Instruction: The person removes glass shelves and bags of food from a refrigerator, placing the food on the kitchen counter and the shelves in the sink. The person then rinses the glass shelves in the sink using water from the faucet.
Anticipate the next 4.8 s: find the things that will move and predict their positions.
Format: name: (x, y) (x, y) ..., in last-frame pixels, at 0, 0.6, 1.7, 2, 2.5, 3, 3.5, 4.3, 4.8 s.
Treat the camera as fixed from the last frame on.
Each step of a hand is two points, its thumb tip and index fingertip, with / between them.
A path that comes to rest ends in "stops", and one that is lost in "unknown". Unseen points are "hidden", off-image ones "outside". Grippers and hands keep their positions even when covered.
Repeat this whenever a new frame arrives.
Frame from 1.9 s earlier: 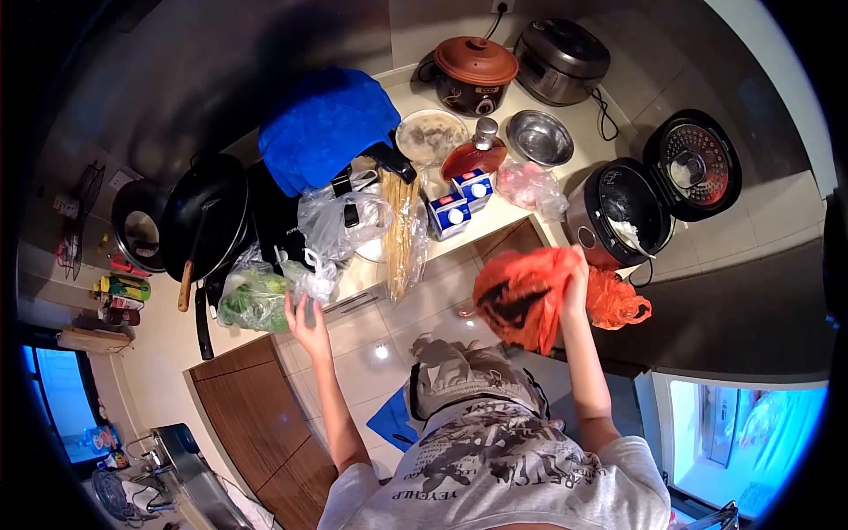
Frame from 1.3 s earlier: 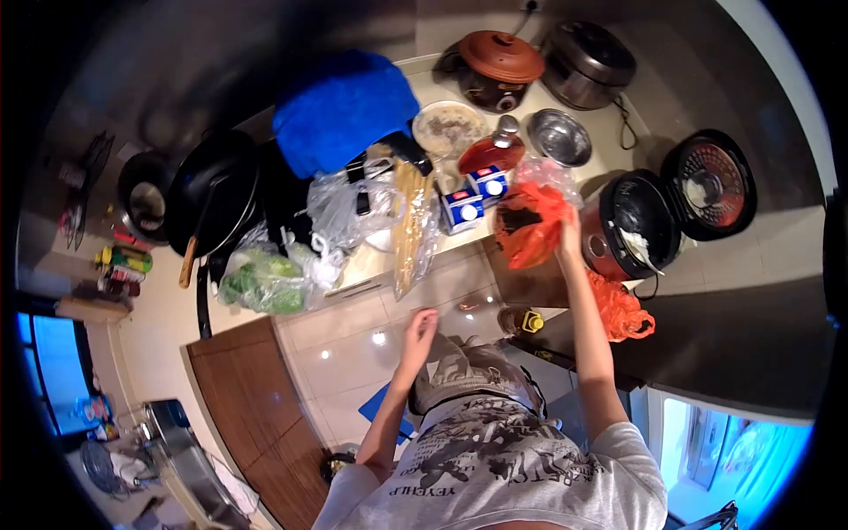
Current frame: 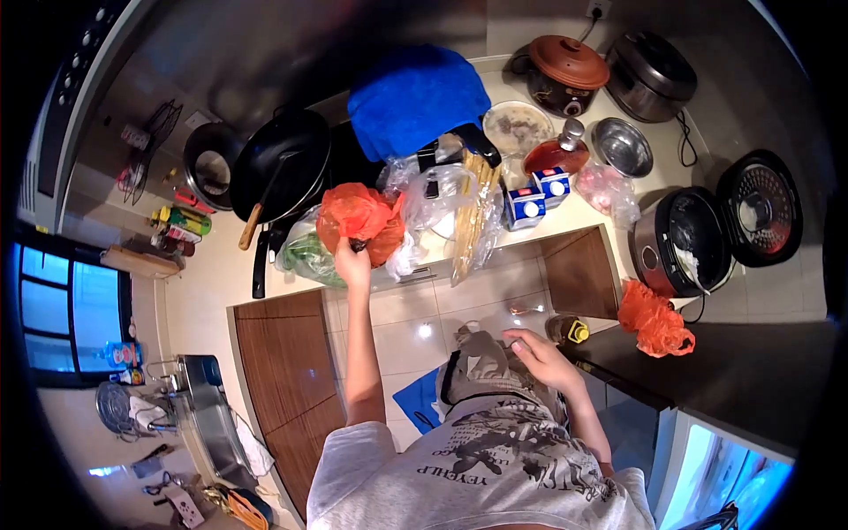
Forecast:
clear food bag with red print: hidden hidden hidden hidden hidden (699, 469) (722, 480) (732, 475) (727, 448)
knotted clear bag of brownish food: hidden (773, 453) (773, 453) (773, 453) (773, 453) (773, 454) hidden (739, 487) (736, 476)
left hand: (356, 240)/(346, 229) (538, 285)/(535, 266) (669, 426)/(677, 423) (684, 447)/(689, 445) (700, 519)/(727, 488) (670, 455)/(683, 445) (700, 465)/(714, 444) (736, 441)/(738, 433) (724, 411)/(730, 413)
right hand: (515, 347)/(510, 334) (711, 438)/(715, 430) unknown

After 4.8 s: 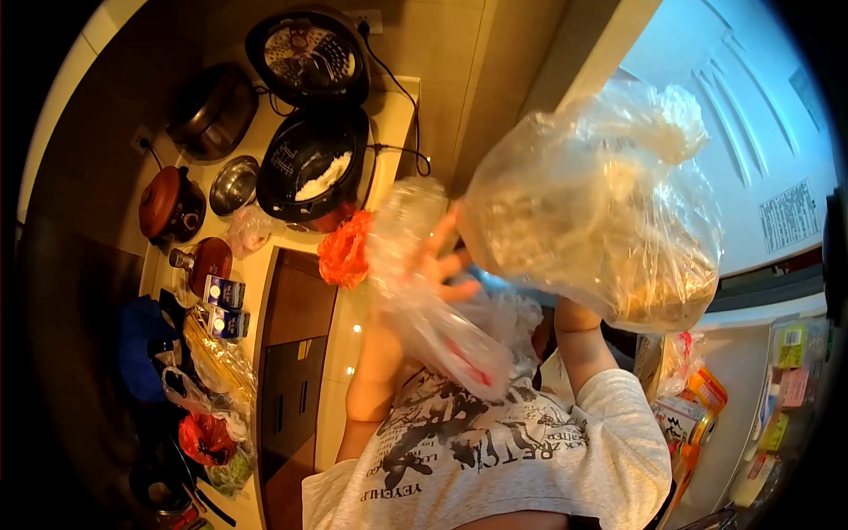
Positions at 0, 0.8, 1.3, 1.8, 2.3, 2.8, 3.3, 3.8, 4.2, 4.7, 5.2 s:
clear food bag with red print: (431, 291) (485, 317) (402, 303) (253, 271) (241, 226) (229, 226) (220, 200) stops
knotted clear bag of brownish food: (596, 219) (621, 232) (579, 281) (534, 322) (477, 326) (288, 317) (212, 287) (217, 259) (253, 252) (257, 258) (257, 258)
left hand: (392, 258)/(424, 232) (459, 303)/(466, 286) (340, 305)/(359, 287) (213, 291)/(214, 274) (238, 237)/(225, 234) (231, 249)/(194, 233) (255, 310)/(277, 289) (249, 256)/(253, 239) (270, 261)/(274, 250) (276, 265)/(286, 253) (307, 324)/(309, 322)
right hand: (601, 234)/(606, 221) (631, 270)/(635, 259) (641, 234)/(644, 224) (594, 254)/(587, 248) (545, 288)/(531, 260) (353, 270)/(350, 261) (255, 251)/(239, 252) (271, 263)/(251, 243) (327, 305)/(305, 290) (644, 102)/(648, 87) (554, 33)/(593, 7)

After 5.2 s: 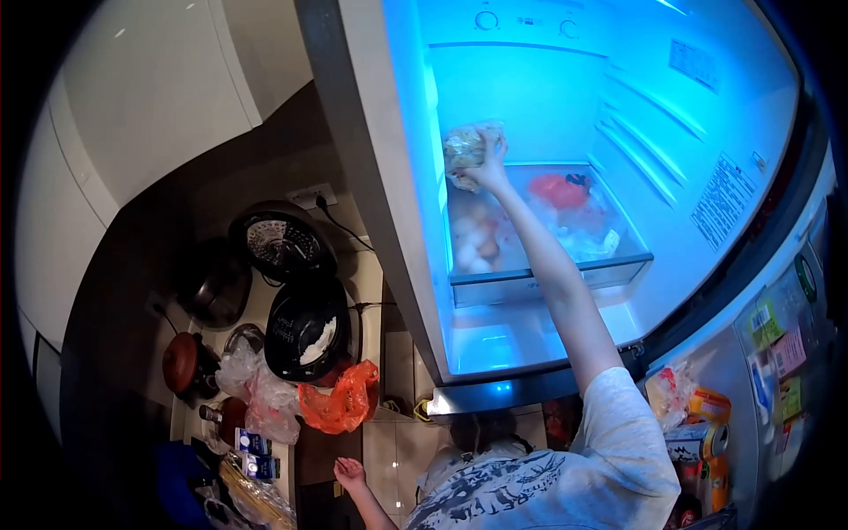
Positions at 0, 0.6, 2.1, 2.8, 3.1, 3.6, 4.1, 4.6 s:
clear bag of yellow food: (469, 154) (590, 160) (246, 377) (244, 384) stops
left hand: (332, 462)/(334, 461) (370, 443)/(387, 426) (264, 395)/(244, 380) (396, 424)/(379, 405) (468, 421)/(469, 399) (499, 242)/(491, 228) (509, 255)/(494, 229) (515, 283)/(497, 252)
right hand: (459, 169)/(482, 128) (606, 181)/(581, 147) (581, 465)/(564, 477) (544, 279)/(548, 252) (541, 276)/(544, 255) (549, 260)/(554, 248) (623, 239)/(613, 230) (627, 266)/(623, 249)

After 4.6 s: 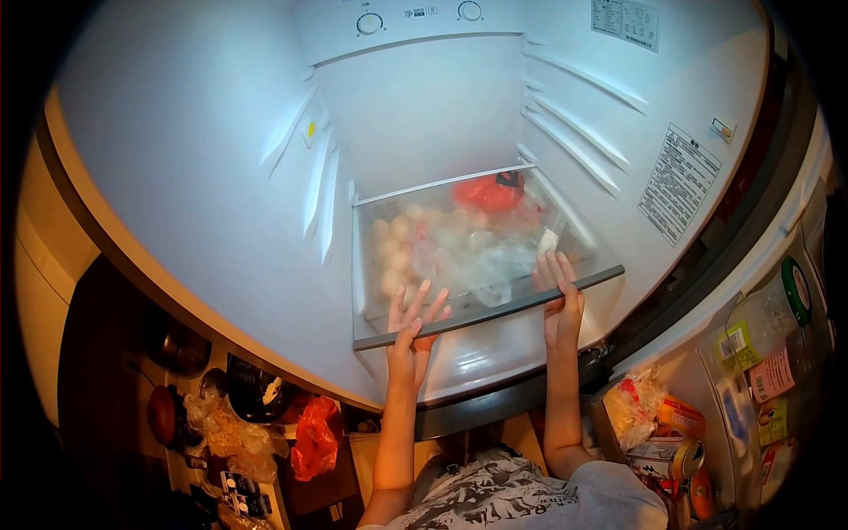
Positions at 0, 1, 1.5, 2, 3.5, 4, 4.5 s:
frosted glass shelf: (470, 245) (502, 278) (483, 278) (461, 264) outside hidden hidden
left hand: (420, 322)/(403, 285) (396, 343)/(407, 305) (330, 334)/(412, 291) (250, 398)/(386, 333) outside unknown
right hand: (563, 276)/(559, 254) (560, 292)/(654, 286) (603, 270)/(684, 195) (762, 78)/(684, 85) unknown

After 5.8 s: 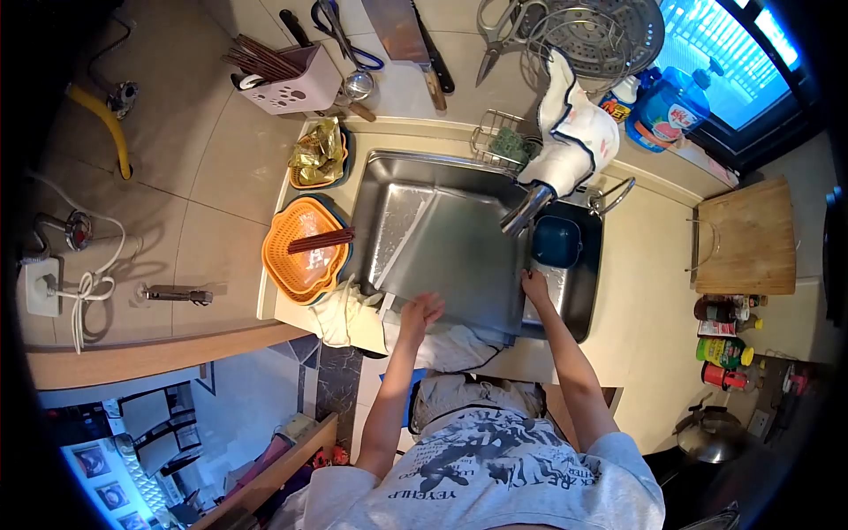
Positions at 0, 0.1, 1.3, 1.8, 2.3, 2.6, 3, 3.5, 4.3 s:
frosted glass shelf: (457, 262) (457, 264) (449, 290) stops
left hand: (423, 297)/(430, 294) (422, 304)/(430, 303) (436, 487)/(432, 481) outside outside outside outside stops
right hand: (523, 269)/(525, 270) (521, 273)/(524, 272) (506, 271)/(507, 264) (299, 496)/(293, 491) outside outside outside outside outside

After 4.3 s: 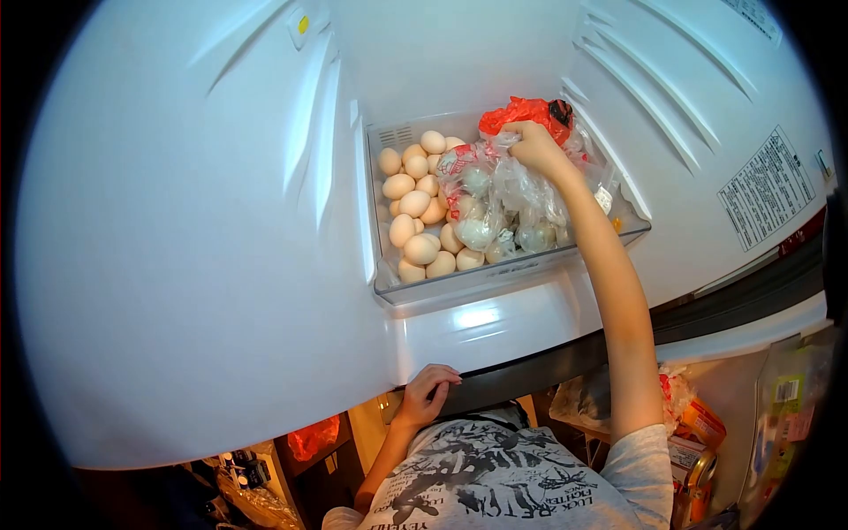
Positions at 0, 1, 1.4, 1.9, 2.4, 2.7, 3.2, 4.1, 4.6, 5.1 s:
clear plastic bag of pale eggs: (493, 192) (496, 193) (523, 191) (523, 191) hidden hidden hidden hidden hidden hidden
left hand: (446, 379)/(455, 378) (446, 380)/(454, 379) (455, 392)/(460, 394) (496, 460)/(499, 463) outside outside outside outside outside outside
right hand: (515, 148)/(501, 130) (513, 177)/(512, 130) (595, 441)/(603, 422) outside outside outside outside outside outside outside

